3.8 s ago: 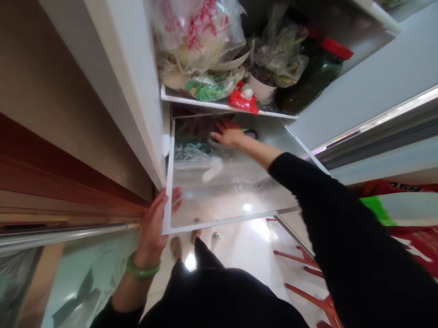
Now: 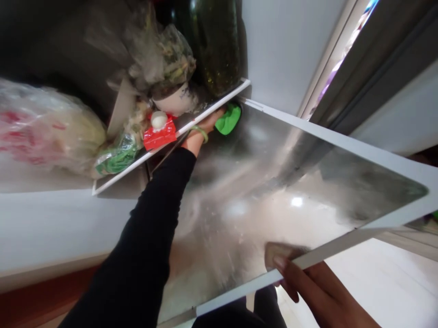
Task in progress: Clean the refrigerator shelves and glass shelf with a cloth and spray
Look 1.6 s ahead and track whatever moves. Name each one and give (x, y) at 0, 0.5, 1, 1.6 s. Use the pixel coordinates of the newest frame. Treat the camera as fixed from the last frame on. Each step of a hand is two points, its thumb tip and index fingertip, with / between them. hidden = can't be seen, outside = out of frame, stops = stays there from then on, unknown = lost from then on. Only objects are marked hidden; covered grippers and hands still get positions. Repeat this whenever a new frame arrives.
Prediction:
green and grey cleaning cloth: hidden (240, 117) (245, 112) (298, 173)
right hand: (274, 254)/(286, 287) (269, 247)/(286, 285) (265, 248)/(281, 283) (265, 250)/(280, 284)

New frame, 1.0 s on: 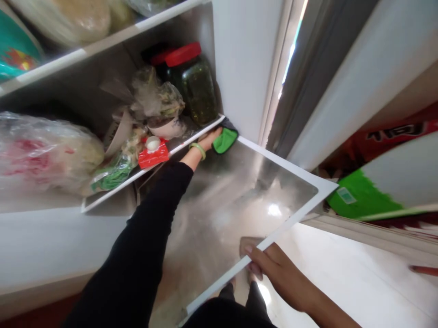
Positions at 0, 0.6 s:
green and grey cleaning cloth: (225, 138) (263, 185)
left hand: (230, 129)/(227, 129) (266, 168)/(260, 141)

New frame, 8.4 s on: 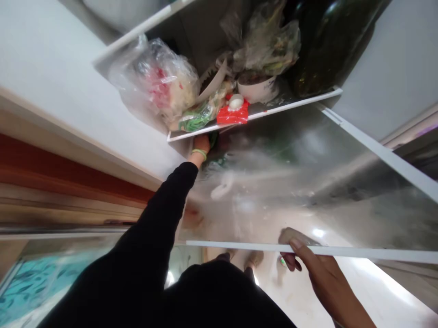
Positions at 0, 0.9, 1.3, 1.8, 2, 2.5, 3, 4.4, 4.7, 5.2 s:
green and grey cleaning cloth: (212, 138) (187, 199) (169, 243) (176, 256) (178, 261) (159, 258) (217, 188) (207, 143) (205, 144) (201, 142)
right hand: (288, 233)/(293, 265) (247, 261)/(247, 263) (163, 260)/(169, 253) (175, 265)/(181, 267) (178, 251)/(182, 259) (144, 265)/(154, 262) (207, 184)/(210, 173) (206, 142)/(208, 146) (207, 143)/(204, 144) (202, 144)/(202, 143)

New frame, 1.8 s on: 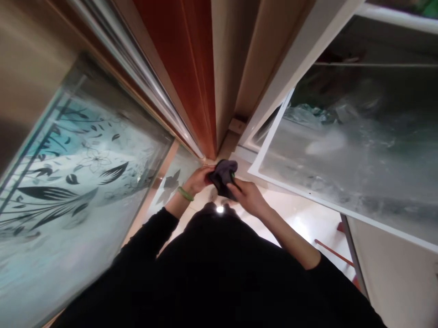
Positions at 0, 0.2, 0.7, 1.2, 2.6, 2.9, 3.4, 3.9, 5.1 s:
green and grey cleaning cloth: (223, 177) (221, 181) (220, 173) (397, 137) (317, 62) (313, 62) (313, 52) hidden hidden
left hand: (219, 168)/(220, 169) (209, 168)/(211, 171) (215, 180)/(216, 170) (294, 154)/(303, 129) (274, 150)/(269, 150) stops
right hand: (227, 184)/(225, 188) (234, 175)/(229, 182) (226, 174)/(216, 174) (401, 124)/(392, 109) (321, 58)/(310, 69) (320, 61)/(309, 60) (313, 57)/(309, 56) (309, 61)/(305, 61) unknown

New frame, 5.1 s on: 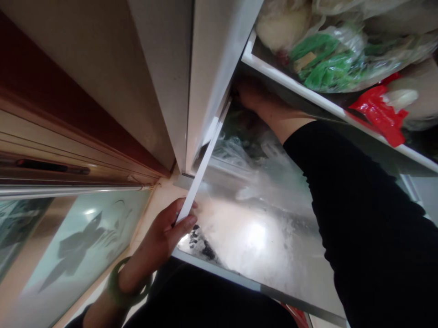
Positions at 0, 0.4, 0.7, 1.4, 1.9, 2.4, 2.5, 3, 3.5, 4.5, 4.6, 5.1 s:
green and grey cleaning cloth: hidden hidden hidden hidden hidden hidden hidden hidden hidden (236, 98) (235, 97) (233, 117)

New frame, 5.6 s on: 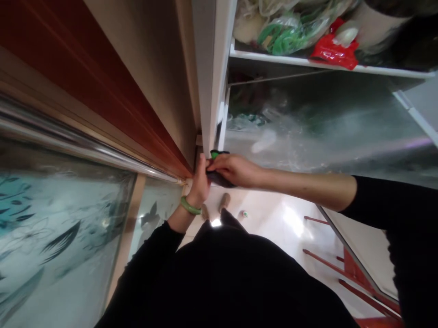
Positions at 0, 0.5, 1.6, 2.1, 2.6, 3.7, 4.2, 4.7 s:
green and grey cleaning cloth: (219, 169) (185, 189) (290, 121) (267, 109) (273, 93) (225, 115) (262, 149) (244, 149)
right hand: (216, 169)/(206, 173) (169, 178)/(165, 179) (300, 91)/(286, 104) (265, 110)/(259, 103) (256, 90)/(258, 85) (224, 117)/(223, 106) (262, 160)/(253, 143) (239, 162)/(239, 144)

